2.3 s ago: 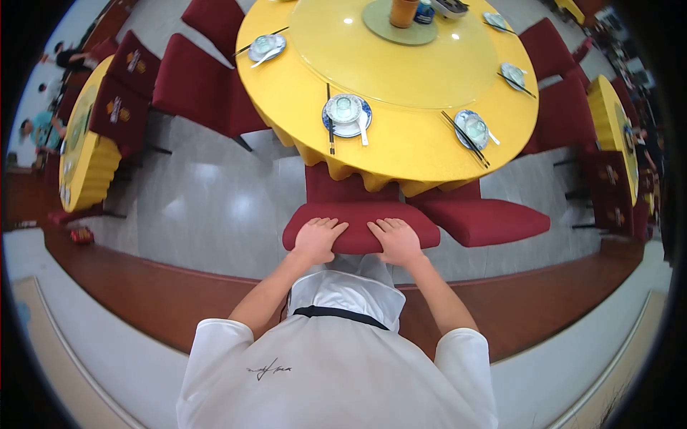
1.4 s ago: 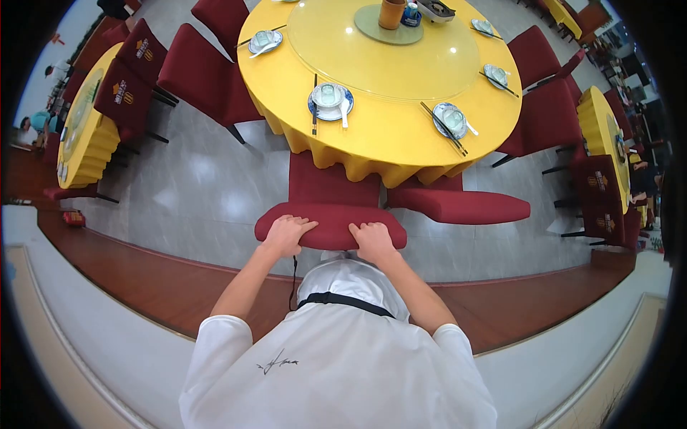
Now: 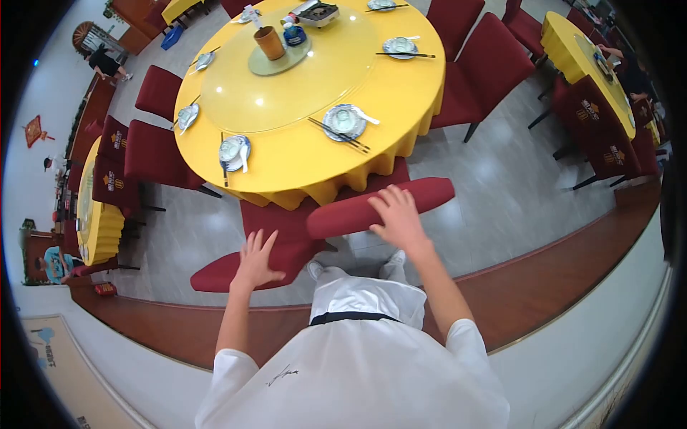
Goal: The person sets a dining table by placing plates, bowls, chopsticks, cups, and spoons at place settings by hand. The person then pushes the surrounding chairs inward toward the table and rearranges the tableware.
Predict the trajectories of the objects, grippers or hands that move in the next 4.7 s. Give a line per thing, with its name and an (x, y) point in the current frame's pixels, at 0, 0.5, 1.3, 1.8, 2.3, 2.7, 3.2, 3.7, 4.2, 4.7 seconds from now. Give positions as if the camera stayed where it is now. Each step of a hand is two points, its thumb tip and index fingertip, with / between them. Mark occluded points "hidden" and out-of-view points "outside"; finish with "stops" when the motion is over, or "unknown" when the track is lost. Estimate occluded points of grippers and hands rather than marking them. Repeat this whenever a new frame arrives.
dark red covered chair: (374, 199) (375, 201) (372, 207) (379, 223) (383, 227) (386, 226) (395, 223) (385, 226) (380, 230) (380, 230)
left hand: (282, 274)/(275, 232) (356, 227)/(364, 195) (352, 229)/(361, 203) (362, 257)/(369, 231) (369, 264)/(373, 234) (408, 261)/(407, 227) (446, 241)/(445, 211) (445, 241)/(440, 210) (445, 233)/(434, 204) (409, 116)/(398, 122)
right hand: (374, 228)/(371, 202) (408, 212)/(395, 187) (410, 214)/(397, 198) (418, 241)/(402, 225) (421, 251)/(406, 230) (446, 247)/(427, 220) (505, 193)/(498, 185) (481, 158)/(476, 156) (439, 99)/(432, 98) (416, 78)/(411, 80)

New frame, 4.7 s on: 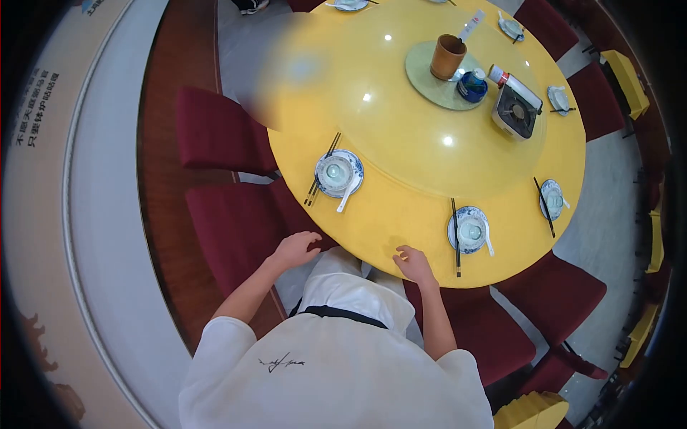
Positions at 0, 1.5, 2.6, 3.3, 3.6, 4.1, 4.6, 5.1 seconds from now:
white ceramic spoon: (349, 192) (395, 197) (401, 123) (398, 120) (398, 119) (399, 127) (394, 124) (394, 124)
left hand: (319, 250)/(317, 238) (378, 217)/(381, 214) (396, 147)/(395, 145) (393, 146)/(393, 144) (393, 145)/(393, 144) (350, 163)/(349, 161) (340, 176)/(331, 158) (344, 174)/(338, 159)
right hand: (394, 257)/(398, 249) (402, 191)/(409, 193) (406, 127)/(419, 126) (406, 126)/(419, 127) (405, 127)/(419, 128) (404, 129)/(420, 129) (414, 150)/(425, 150) (372, 183)/(374, 182)

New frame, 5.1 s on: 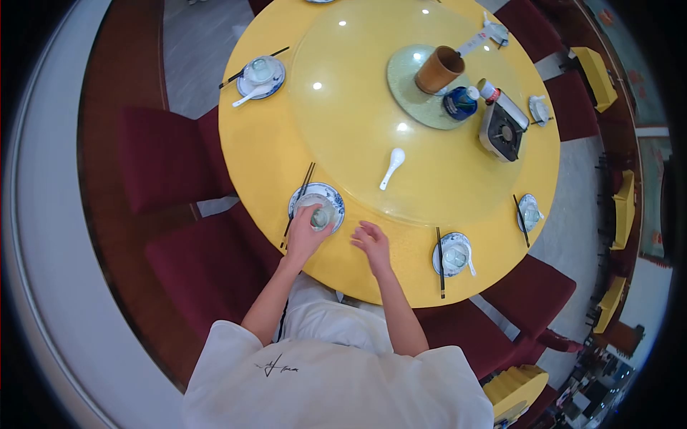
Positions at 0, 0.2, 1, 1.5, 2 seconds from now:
small clear glass cup: (321, 216) (346, 219) (372, 115) (371, 108) (369, 107)
left hand: (330, 224)/(320, 206) (353, 229)/(344, 209) (363, 131)/(361, 111) (367, 120)/(360, 100) (300, 203)/(298, 187)
right hand: (360, 229)/(361, 224) (359, 221)/(354, 216) (363, 123)/(378, 109) (363, 114)/(378, 101) (340, 193)/(346, 180)

